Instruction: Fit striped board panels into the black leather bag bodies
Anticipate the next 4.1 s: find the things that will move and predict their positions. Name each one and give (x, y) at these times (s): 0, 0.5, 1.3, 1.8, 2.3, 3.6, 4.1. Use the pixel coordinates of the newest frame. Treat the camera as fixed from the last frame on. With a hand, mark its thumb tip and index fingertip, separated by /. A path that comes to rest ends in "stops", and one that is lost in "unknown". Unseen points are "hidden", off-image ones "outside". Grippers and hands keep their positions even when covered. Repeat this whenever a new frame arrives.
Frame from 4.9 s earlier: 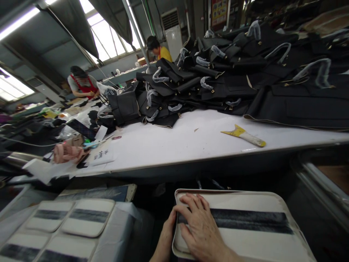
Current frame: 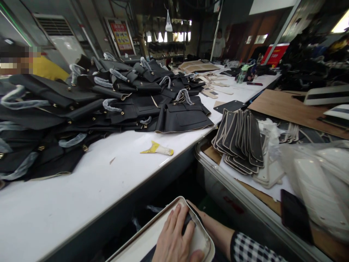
black leather bag with striped white base panel: (158, 244) (148, 256) (145, 261) (153, 250) (156, 247) (160, 246) (152, 256)
left hand: (195, 253)/(194, 222) (196, 255)/(195, 221) (202, 254)/(194, 218) (197, 250)/(192, 222) (192, 248)/(191, 222) (180, 234)/(195, 213) (184, 234)/(194, 218)

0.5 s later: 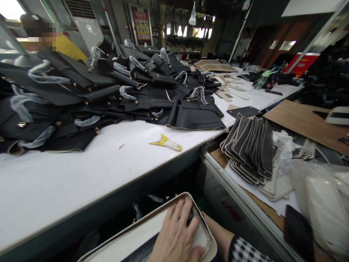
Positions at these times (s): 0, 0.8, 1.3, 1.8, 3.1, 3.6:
black leather bag with striped white base panel: (150, 242) (148, 246) (156, 238) (159, 235) (163, 235) (155, 243)
left hand: (197, 252)/(199, 219) (204, 252)/(199, 216) (199, 247)/(197, 219) (194, 244)/(197, 219) (184, 229)/(200, 211) (188, 229)/(199, 216)
right hand: (187, 226)/(183, 206) (200, 219)/(195, 208) (201, 220)/(194, 215) (204, 222)/(197, 222) (206, 230)/(195, 220) (199, 230)/(194, 231)

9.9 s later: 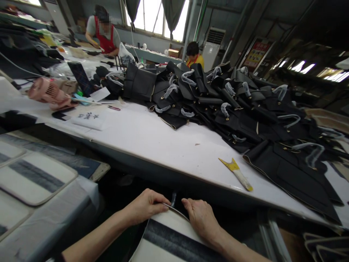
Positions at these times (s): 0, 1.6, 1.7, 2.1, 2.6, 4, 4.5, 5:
black leather bag with striped white base panel: (180, 246) (174, 242) (175, 241) (197, 252) (198, 247) (206, 259) (207, 257) (209, 261)
right hand: (184, 198)/(187, 212) (161, 201)/(157, 204) (162, 203)/(158, 202) (182, 214)/(175, 211) (231, 235)/(219, 227) unknown

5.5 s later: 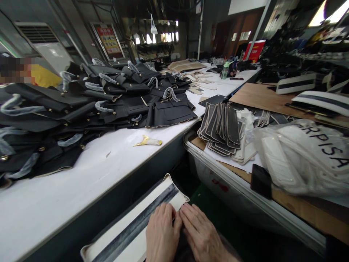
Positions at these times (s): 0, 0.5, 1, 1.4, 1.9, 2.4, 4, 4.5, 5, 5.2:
black leather bag with striped white base panel: (139, 224) (134, 229) (133, 230) (131, 233) (131, 234) (131, 232) (128, 234) (130, 231) stops
left hand: (174, 212)/(175, 219) (161, 230)/(163, 237) (156, 236)/(161, 238) (140, 259)/outside outside outside unknown
right hand: (190, 229)/(179, 213) (182, 234)/(175, 217) (173, 248)/(166, 231) (160, 260)/(155, 241) outside/(139, 259) outside outside outside outside outside

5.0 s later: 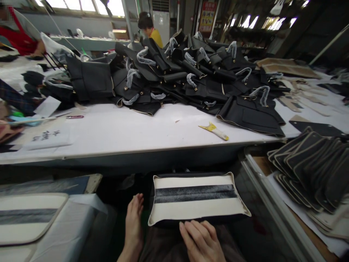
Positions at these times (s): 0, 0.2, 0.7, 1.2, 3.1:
black leather bag with striped white base panel: (196, 195) (196, 194) (201, 193) (203, 190) (215, 184)
left hand: (137, 198)/(142, 193) (163, 213)/(159, 185) (183, 223)/(194, 180) (188, 191)/(208, 180) (243, 215)/(250, 199)
right hand: (194, 239)/(181, 228) (195, 239)/(182, 226) (209, 232)/(199, 222) (232, 176)/(226, 169) unknown

